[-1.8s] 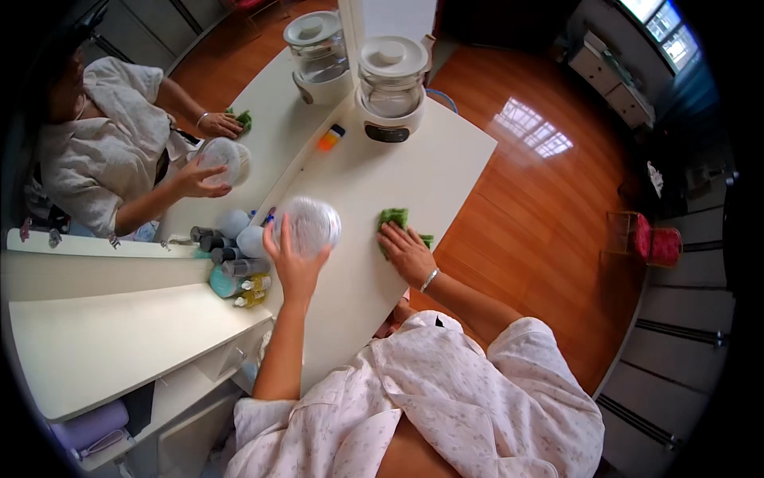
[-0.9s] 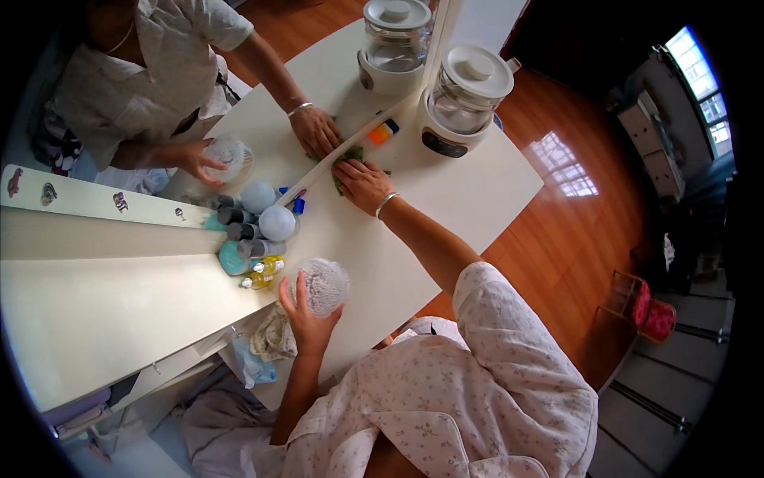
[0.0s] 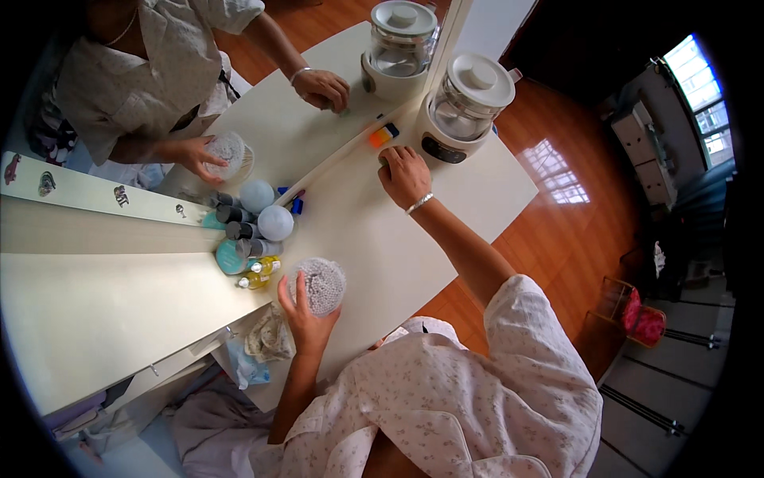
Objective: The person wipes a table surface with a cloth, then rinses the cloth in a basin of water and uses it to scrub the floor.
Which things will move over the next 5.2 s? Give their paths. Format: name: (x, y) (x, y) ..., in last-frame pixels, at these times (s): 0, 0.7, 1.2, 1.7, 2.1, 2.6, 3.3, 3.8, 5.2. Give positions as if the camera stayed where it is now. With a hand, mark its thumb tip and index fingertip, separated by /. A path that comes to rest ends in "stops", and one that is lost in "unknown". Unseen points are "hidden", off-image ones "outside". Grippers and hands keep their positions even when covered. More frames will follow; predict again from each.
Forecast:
green cleaning cloth: (389, 161) (419, 183) (524, 225) (378, 209) (366, 180) (364, 199) (532, 254) (449, 211) (311, 297)
round clear tub of cotton swabs: (318, 286) (316, 286) (314, 286) (313, 285) (301, 306) (290, 316) (347, 187) stops
left hand: (334, 304)/(301, 271) (333, 303)/(300, 271) (333, 300)/(299, 270) (333, 301)/(295, 269) (325, 321)/(281, 293) (311, 330)/(267, 303) (360, 208)/(325, 165) (353, 202)/(321, 164) (298, 378)/(289, 363)
right hand: (386, 165)/(385, 155) (406, 188)/(410, 167) (530, 204)/(533, 199) (380, 204)/(379, 178) (339, 190)/(332, 172) (348, 211)/(336, 202) (506, 251)/(503, 253) (435, 235)/(422, 223) (311, 320)/(296, 313)

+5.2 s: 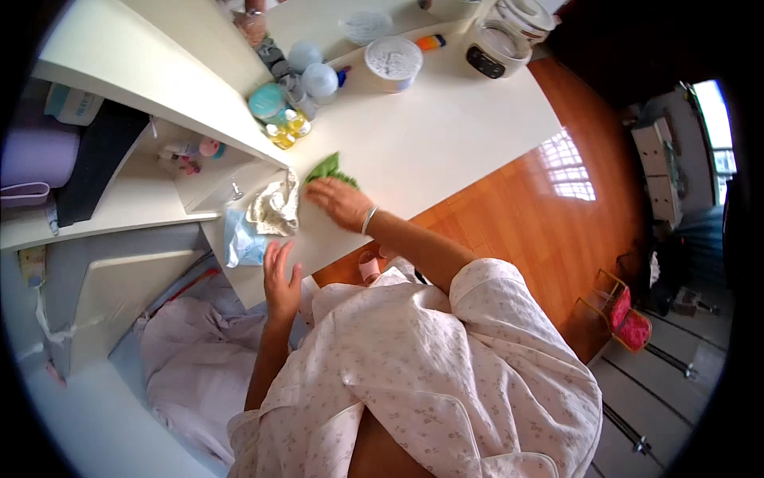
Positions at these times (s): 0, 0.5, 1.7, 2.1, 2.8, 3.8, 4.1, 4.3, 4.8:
green cleaning cloth: (330, 176) (480, 163) (463, 141) (475, 125) (498, 147) (545, 112) (531, 147) (515, 139) (513, 147)
crumpled cream cloth: (276, 206) (277, 195) (322, 150) stops
left hand: (296, 264)/(291, 242) (298, 230)/(291, 205) (411, 191)/(412, 157) (449, 191)/(449, 161) (483, 138)/(477, 130) (537, 112)/(548, 100) (520, 153)/(533, 140) (506, 143)/(517, 125) (500, 149)/(515, 136)
right hand: (324, 202)/(309, 191) (467, 175)/(462, 159) (453, 161)/(447, 145) (474, 138)/(464, 127) (516, 133)/(507, 124) (564, 179)/(560, 174) (564, 174)/(559, 169) (569, 178)/(566, 172) (573, 181)/(570, 176)

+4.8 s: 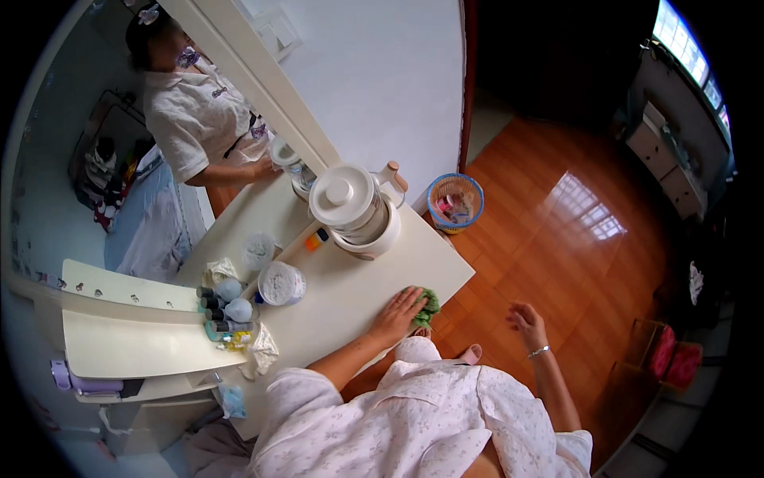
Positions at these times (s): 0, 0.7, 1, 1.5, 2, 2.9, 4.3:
green cleaning cloth: (425, 307) (408, 311) (415, 284) (391, 309) (430, 256) (437, 285) (401, 325)
left hand: (411, 314)/(425, 296) (398, 316)/(411, 302) (414, 298)/(423, 275) (386, 322)/(398, 305) (439, 272)/(438, 247) (436, 302)/(447, 284) (397, 340)/(411, 328)
right hand: (515, 310)/(512, 303) (431, 316)/(420, 299) (436, 305)/(431, 280) (461, 320)/(455, 302) (466, 324)/(462, 307) (463, 321)/(459, 305) (531, 337)/(527, 329)

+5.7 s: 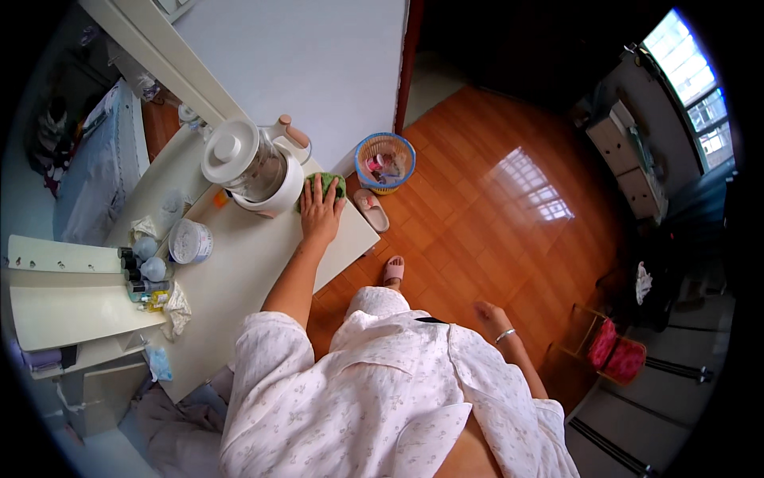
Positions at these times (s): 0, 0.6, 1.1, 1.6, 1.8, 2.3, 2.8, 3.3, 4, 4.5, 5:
green cleaning cloth: (323, 189) (338, 208) (387, 242) (445, 112) (444, 78) (422, 32) (430, 16) (476, 33) (478, 27) (458, 23) (455, 27)
left hand: (342, 198)/(335, 177) (353, 227)/(349, 203) (385, 232)/(384, 230) (432, 100)/(434, 100) (434, 63)/(431, 63) (413, 17)/(402, 17) outside/(417, 6) (478, 30)/(470, 28) (493, 29)/(488, 29) (479, 12)/(480, 21) (497, 20)/(491, 23)
right hand: (477, 308)/(474, 303) (371, 224)/(352, 205) (414, 223)/(399, 213) (504, 180)/(500, 176) (514, 165)/(509, 165) (501, 137)/(495, 136) (475, 53)/(463, 45) (482, 33)/(472, 30) (483, 23)/(471, 20) (465, 20)/(447, 16) (459, 25)/(445, 25)

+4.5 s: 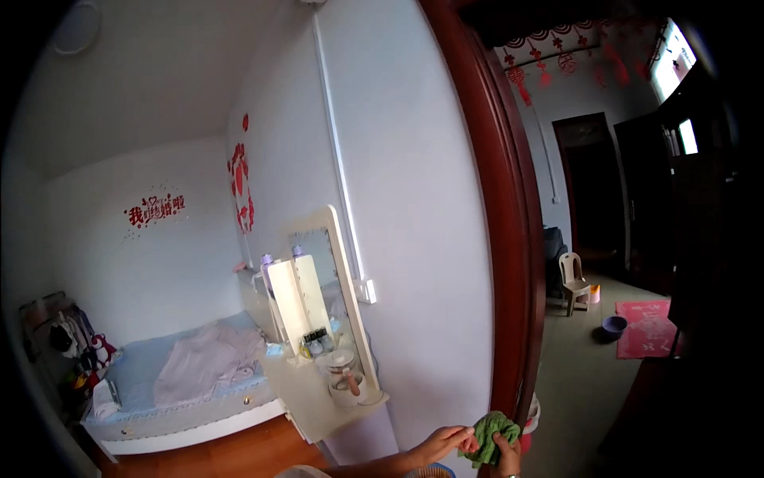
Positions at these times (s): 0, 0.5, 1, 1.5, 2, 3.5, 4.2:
green cleaning cloth: (492, 437) (483, 438) (543, 435) (557, 415) (558, 416) (530, 393) (605, 429)
left hand: (472, 430)/(475, 441) (479, 449)/(477, 449) (524, 442)/(523, 441) (533, 419)/(532, 420) (532, 416)/(529, 418) (542, 419)/(542, 421) (620, 409)/(617, 416)
right hand: (496, 438)/(499, 426) (485, 438)/(483, 431) (561, 423)/(548, 421) (573, 401)/(563, 402) (568, 405)/(565, 404) (534, 396)/(531, 385) (660, 435)/(669, 422)

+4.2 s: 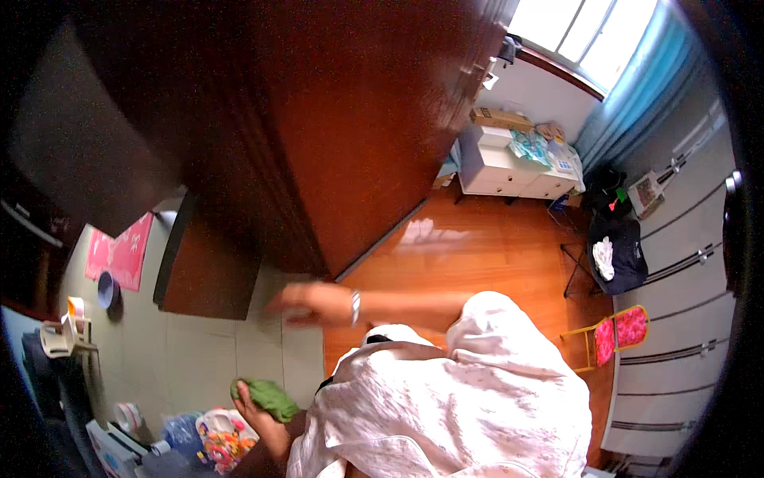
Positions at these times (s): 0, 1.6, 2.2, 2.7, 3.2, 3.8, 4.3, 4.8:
green cleaning cloth: (267, 398) (272, 344) (240, 367) (196, 380) (145, 375) (108, 373) (86, 345) (79, 332)
dark red wooden door: (376, 114) (402, 117) (429, 141) (401, 153) hidden hidden hidden hidden
left hand: (239, 385)/(244, 379) (263, 348)/(252, 338) (221, 369)/(226, 364) (183, 387)/(185, 381) (139, 383)/(140, 380) (103, 373)/(105, 370) (83, 349)/(86, 349) (78, 354)/(79, 354)
right hand: (296, 321)/(276, 306) (521, 120)/(525, 112) (393, 275)/(390, 264) (261, 292)/(262, 288) (142, 326)/(141, 327) (105, 365)/(105, 363) (82, 334)/(85, 336) (75, 319)/(77, 321)

